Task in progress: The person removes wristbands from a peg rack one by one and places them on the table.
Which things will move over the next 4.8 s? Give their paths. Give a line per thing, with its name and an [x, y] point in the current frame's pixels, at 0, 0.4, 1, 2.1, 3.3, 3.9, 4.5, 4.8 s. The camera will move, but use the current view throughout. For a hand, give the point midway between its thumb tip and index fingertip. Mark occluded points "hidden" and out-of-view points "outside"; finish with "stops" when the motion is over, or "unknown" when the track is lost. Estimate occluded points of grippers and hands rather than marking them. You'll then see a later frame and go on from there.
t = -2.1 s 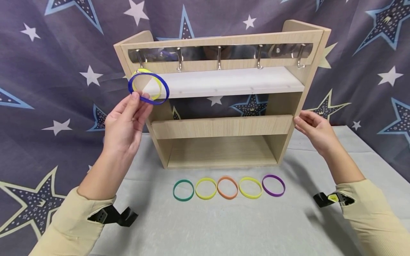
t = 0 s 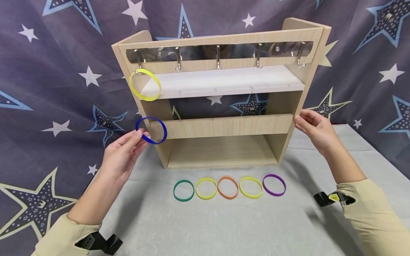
blue wristband: [151, 130] [155, 138] [158, 149] [162, 175] [162, 189] stops
left hand: [140, 132] [144, 139] [146, 149] [151, 174] [152, 189] [152, 192] [148, 185] [152, 173]

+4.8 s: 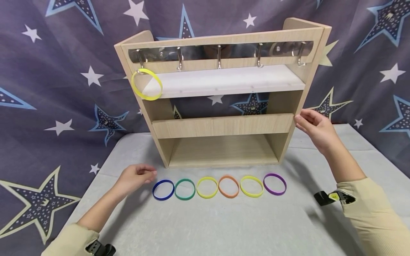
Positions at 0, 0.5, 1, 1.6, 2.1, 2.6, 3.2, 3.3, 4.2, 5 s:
yellow wristband: [147, 84] [147, 84] [147, 84] [147, 84] [147, 84] [145, 84] [141, 83] [138, 84] [140, 87] [145, 110]
left hand: [153, 172] [155, 152] [156, 133] [157, 117] [153, 104] [146, 97] [139, 94] [138, 93] [130, 94] [134, 115]

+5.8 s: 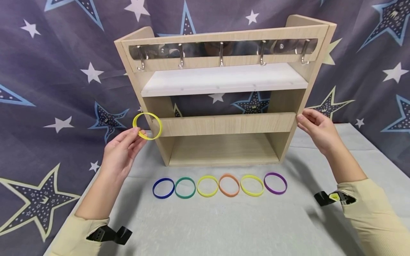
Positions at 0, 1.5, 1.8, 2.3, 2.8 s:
yellow wristband: [147, 126] [145, 167] [145, 175] [140, 187] [141, 189]
left hand: [138, 129] [134, 164] [135, 171] [128, 183] [129, 186]

